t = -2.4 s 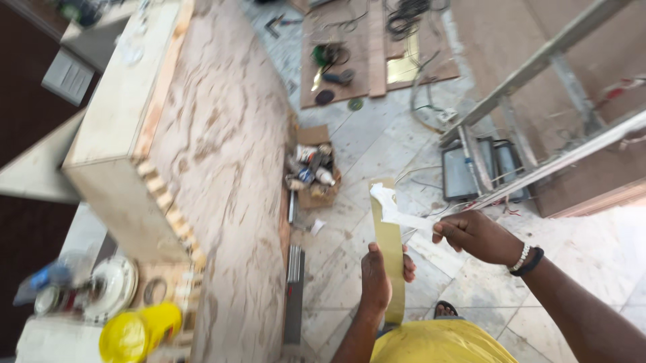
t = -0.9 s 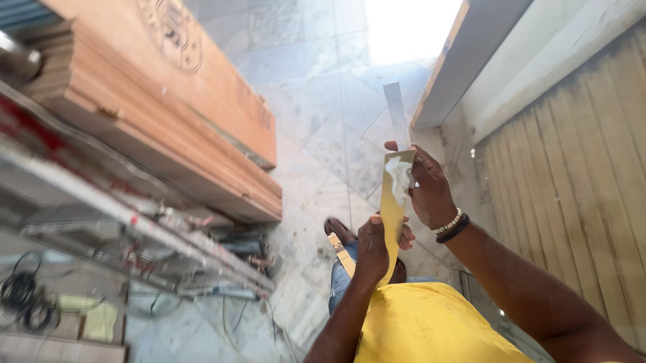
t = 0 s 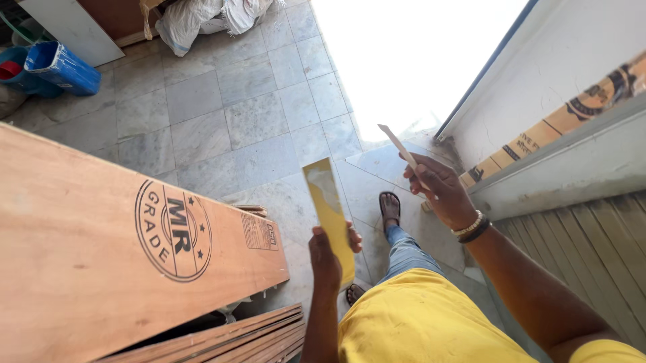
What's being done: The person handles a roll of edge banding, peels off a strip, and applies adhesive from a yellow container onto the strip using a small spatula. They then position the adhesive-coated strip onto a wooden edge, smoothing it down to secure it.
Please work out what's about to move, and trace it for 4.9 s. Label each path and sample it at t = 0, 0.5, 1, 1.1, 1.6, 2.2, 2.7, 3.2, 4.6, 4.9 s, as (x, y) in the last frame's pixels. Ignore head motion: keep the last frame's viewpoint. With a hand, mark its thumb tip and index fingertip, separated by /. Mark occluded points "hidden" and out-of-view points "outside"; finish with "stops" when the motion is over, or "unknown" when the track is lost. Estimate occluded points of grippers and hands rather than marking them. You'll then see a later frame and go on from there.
gold edge banding strip: (331, 220) (318, 108) (320, 84) (315, 75) (309, 69) (306, 65) (288, 68) (291, 92) (328, 58) (327, 73)
small flat spatula: (401, 149) (341, 42) (343, 31) (337, 26) (300, 24) (287, 30) (266, 32) (308, 37) outside outside
left hand: (314, 229)/(348, 226) (301, 105)/(329, 115) (304, 82)/(333, 92) (298, 73)/(327, 84) (294, 71)/(323, 77) (289, 62)/(322, 72) (268, 67)/(302, 70) (276, 87)/(307, 99) (315, 45)/(337, 74) (322, 62)/(344, 83)
right hand: (422, 166)/(403, 157) (364, 46)/(352, 40) (360, 31)/(350, 28) (352, 30)/(344, 25) (317, 26)/(311, 21) (309, 32)/(302, 24) (289, 34)/(281, 24) (337, 45)/(331, 28) outside (369, 2)/outside

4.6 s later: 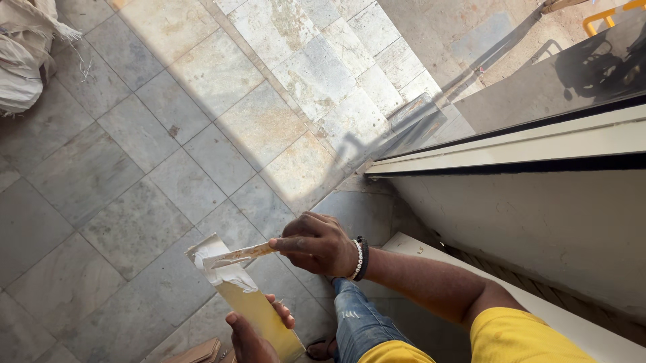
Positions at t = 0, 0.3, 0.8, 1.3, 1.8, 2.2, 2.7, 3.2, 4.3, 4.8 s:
gold edge banding strip: (247, 300) (248, 285) (263, 291) (255, 350) outside outside outside outside outside outside
small flat spatula: (242, 254) (246, 240) (261, 255) (227, 283) outside outside outside outside outside outside
left hand: (224, 319)/(269, 302) (233, 281)/(276, 277) (242, 309)/(283, 294) outside/(277, 339) outside outside outside outside outside outside
right hand: (284, 254)/(273, 244) (286, 240)/(276, 229) (299, 254)/(289, 246) (259, 275)/(248, 275) outside outside outside outside outside outside

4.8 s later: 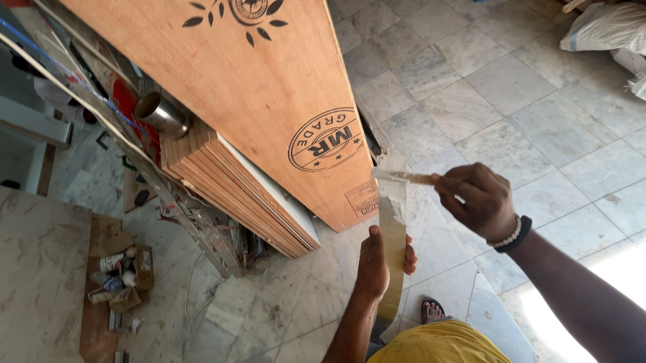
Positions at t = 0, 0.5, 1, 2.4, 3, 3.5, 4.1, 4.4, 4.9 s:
gold edge banding strip: (393, 239) (370, 248) (300, 282) (96, 331) outside outside outside outside outside
small flat spatula: (407, 176) (386, 187) (283, 269) (112, 294) outside outside outside outside hidden
left hand: (370, 227)/(407, 244) (345, 242)/(385, 253) (274, 275)/(318, 279) (71, 345)/(116, 324) outside outside outside outside outside
right hand: (437, 186)/(438, 182) (414, 205)/(407, 188) (317, 273)/(303, 262) (127, 289)/(119, 285) outside outside outside outside outside

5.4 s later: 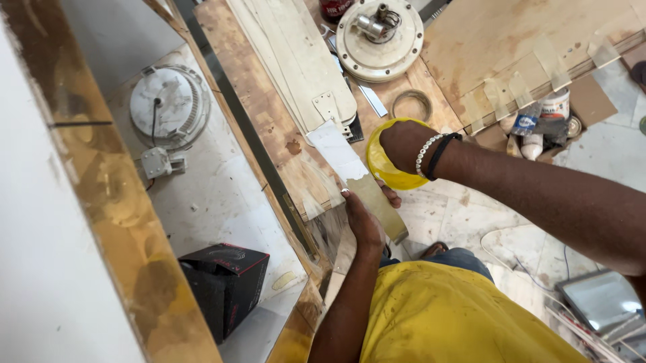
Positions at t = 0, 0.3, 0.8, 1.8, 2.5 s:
gold edge banding strip: (358, 182) (353, 179) (348, 173) (356, 185) (583, 245)
small flat spatula: hidden hidden hidden (439, 160) (636, 211)
left hand: (340, 191)/(378, 183) (334, 187)/(370, 177) (332, 185)/(367, 174) (342, 203)/(377, 190) (560, 236)/(587, 238)
right hand: (393, 152)/(397, 149) (402, 147)/(400, 143) (397, 153)/(391, 151) (457, 178)/(447, 164) outside/(636, 254)

